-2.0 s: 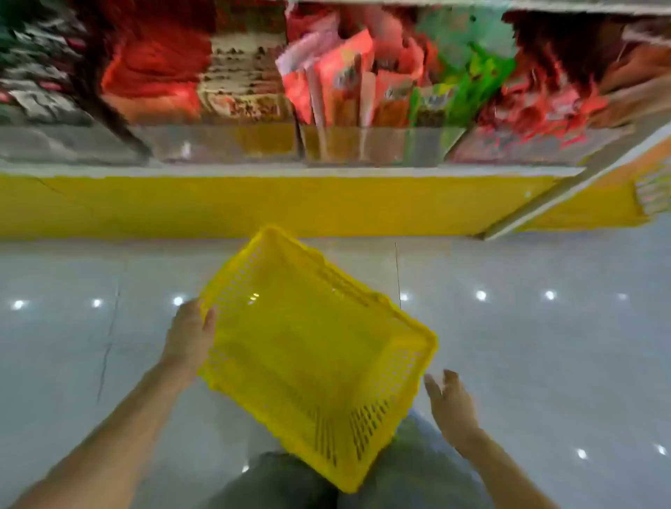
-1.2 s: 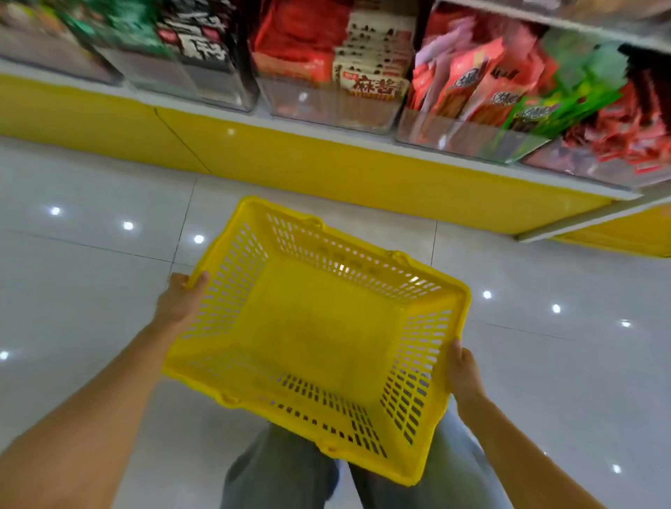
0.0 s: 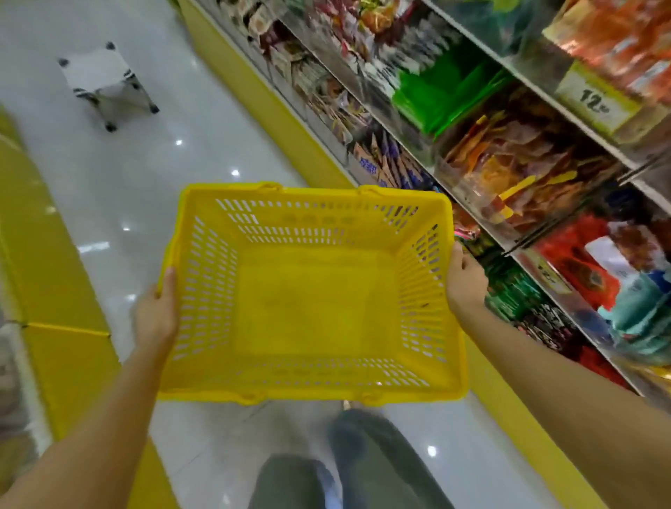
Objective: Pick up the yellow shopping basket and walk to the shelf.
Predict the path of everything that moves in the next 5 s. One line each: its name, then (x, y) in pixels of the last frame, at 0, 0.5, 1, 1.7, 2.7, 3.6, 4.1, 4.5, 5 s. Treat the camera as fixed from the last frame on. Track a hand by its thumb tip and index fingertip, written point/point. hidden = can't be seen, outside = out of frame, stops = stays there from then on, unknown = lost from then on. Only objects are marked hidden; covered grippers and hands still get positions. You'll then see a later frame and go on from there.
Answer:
yellow shopping basket: (315, 296) (159, 155) (117, 29) outside outside outside outside outside (151, 28)
left hand: (165, 265)/(176, 289) (5, 158)/(34, 186) outside/(14, 66) outside outside outside outside outside (134, 5)/(135, 15)
right hand: (457, 242)/(447, 269) (284, 82)/(293, 108) outside outside outside outside outside outside/(165, 10) (190, 39)/(190, 51)

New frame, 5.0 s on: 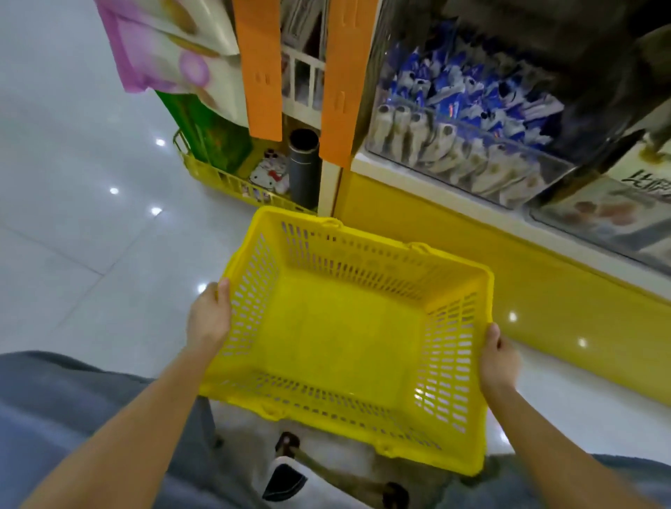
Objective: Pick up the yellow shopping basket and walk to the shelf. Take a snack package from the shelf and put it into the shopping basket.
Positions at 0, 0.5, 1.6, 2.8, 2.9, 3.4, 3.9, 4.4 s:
yellow shopping basket: (346, 338) (349, 349) (366, 303) stops
blue and white cookie packet: hidden hidden (399, 97) (378, 241) (379, 244) (390, 196) (372, 234) (381, 243)
left hand: (222, 278)/(224, 296) (240, 273)/(226, 266) (394, 128)/(405, 99) (380, 202)/(374, 216) (379, 204)/(371, 220) (382, 210)/(378, 192) (370, 207)/(375, 219) (379, 210)/(380, 214)
right hand: (497, 326)/(484, 343) (481, 326)/(498, 332) (387, 78)/(392, 86) (380, 208)/(385, 217) (377, 209)/(380, 220) (416, 196)/(414, 200) (371, 227)/(383, 201) (387, 212)/(389, 216)

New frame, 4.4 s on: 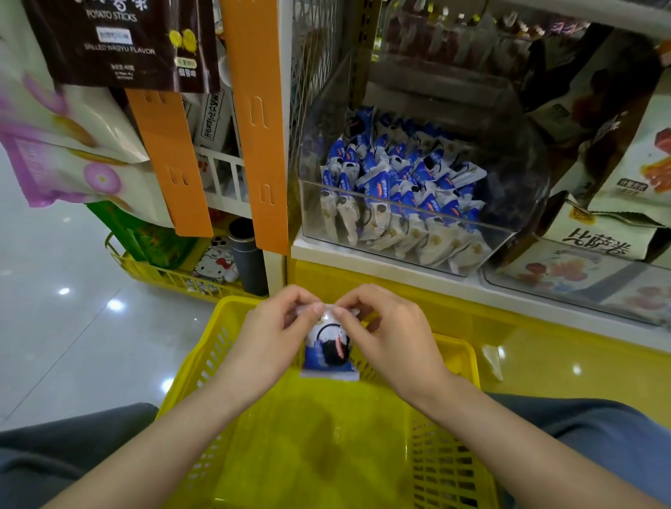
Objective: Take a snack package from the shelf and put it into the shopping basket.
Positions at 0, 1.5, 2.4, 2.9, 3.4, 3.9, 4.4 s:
blue and white cookie packet: (330, 344) (336, 314) (322, 317) (323, 337) (339, 286) (302, 259) (274, 234)
blue and white cookie packet: (328, 204) (328, 204) (328, 204) (328, 204) (328, 204) (328, 204) (327, 172)
left hand: (323, 304)/(324, 309) (320, 323)/(323, 297) (304, 293)/(325, 299) (313, 297)/(314, 318) (333, 303)/(334, 290) (310, 269)/(303, 251) (284, 243)/(275, 227)
right hand: (331, 307)/(334, 311) (321, 319)/(331, 308) (312, 324)/(336, 293) (322, 315)/(328, 300) (362, 277)/(355, 278) (343, 162)/(330, 160) (321, 177)/(337, 182)

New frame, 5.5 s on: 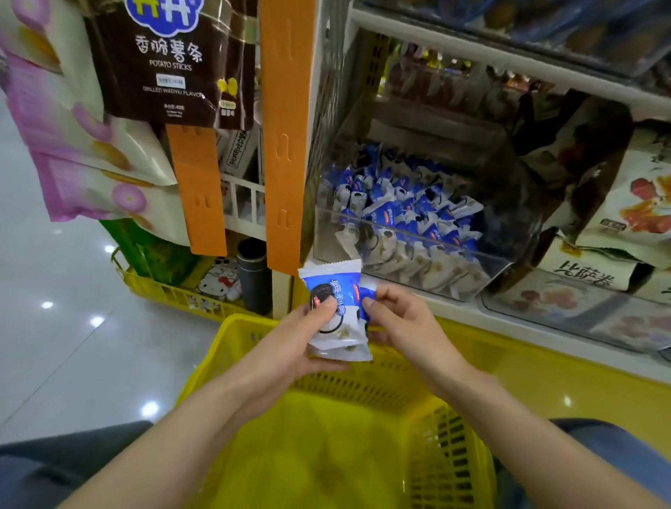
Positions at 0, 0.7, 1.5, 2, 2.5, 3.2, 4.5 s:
blue and white cookie packet: (354, 320) (385, 185) (338, 214) (328, 226) stops
blue and white cookie packet: (333, 304) (297, 287) (295, 275) (334, 318) (342, 348) (340, 337) (344, 329)
left hand: (340, 299)/(352, 298) (280, 271)/(290, 272) (276, 256)/(289, 261) (329, 300)/(337, 290) (334, 306)/(333, 330) (313, 313)/(321, 318) (332, 316)/(351, 320)
right hand: (361, 297)/(358, 298) (402, 172)/(409, 181) (325, 217)/(327, 211) (339, 284)/(333, 287) (341, 327)/(343, 321) (349, 371)/(351, 350) (352, 358)/(345, 352)

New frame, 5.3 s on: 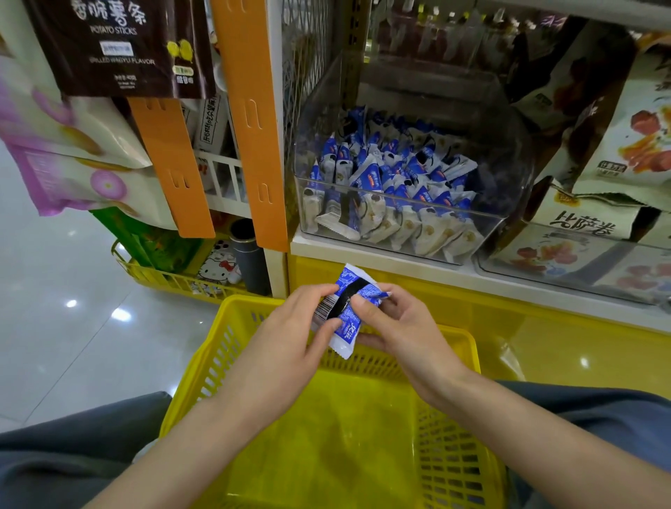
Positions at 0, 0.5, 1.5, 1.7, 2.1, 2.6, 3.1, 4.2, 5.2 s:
blue and white cookie packet: (347, 309) (346, 319) (332, 321) (348, 322) (346, 329) (326, 307) (290, 256) (259, 221) (330, 263)
blue and white cookie packet: (337, 224) (337, 224) (337, 224) (337, 224) (337, 224) (337, 224) hidden (333, 165) (309, 285)
left hand: (344, 316)/(346, 281) (331, 311)/(340, 277) (312, 296)/(324, 310) (331, 282)/(335, 307) (314, 274)/(324, 298) (293, 263)/(297, 286) (285, 252)/(287, 245) (249, 212)/(256, 208) (325, 282)/(317, 258)
right hand: (351, 299)/(350, 291) (335, 313)/(345, 298) (323, 319)/(326, 289) (322, 329)/(349, 283) (314, 347)/(342, 307) (319, 345)/(321, 319) (328, 250)/(324, 224) (339, 169)/(342, 151) (345, 272)/(330, 258)

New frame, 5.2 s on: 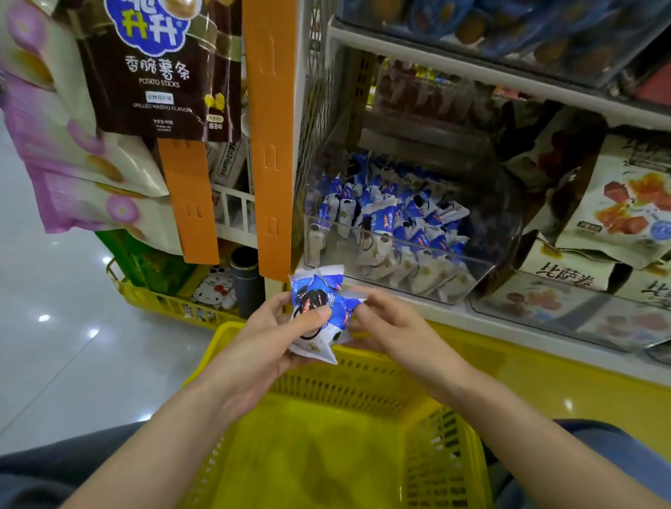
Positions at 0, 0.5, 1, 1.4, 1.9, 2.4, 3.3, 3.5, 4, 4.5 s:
blue and white cookie packet: (335, 299) (348, 299) (358, 183) (350, 217) (338, 225) (343, 236) stops
blue and white cookie packet: (315, 320) (318, 326) (292, 290) (277, 269) (287, 272) (322, 325) (339, 309) (336, 316) (332, 345) (335, 345)
left hand: (331, 318)/(320, 292) (328, 317)/(340, 305) (292, 277)/(303, 278) (270, 252)/(279, 250) (280, 255)/(288, 250) (325, 320)/(324, 292) (340, 324)/(330, 304) (316, 303)/(317, 294) (321, 306)/(331, 320) (340, 324)/(336, 310)
right hand: (348, 308)/(334, 294) (363, 279)/(341, 290) (361, 179)/(363, 182) (347, 219)/(362, 226) (330, 213)/(347, 229) (330, 278)/(326, 294) (365, 296)/(367, 298) (346, 341)/(351, 312) (331, 330)/(337, 316) (352, 308)/(353, 314)

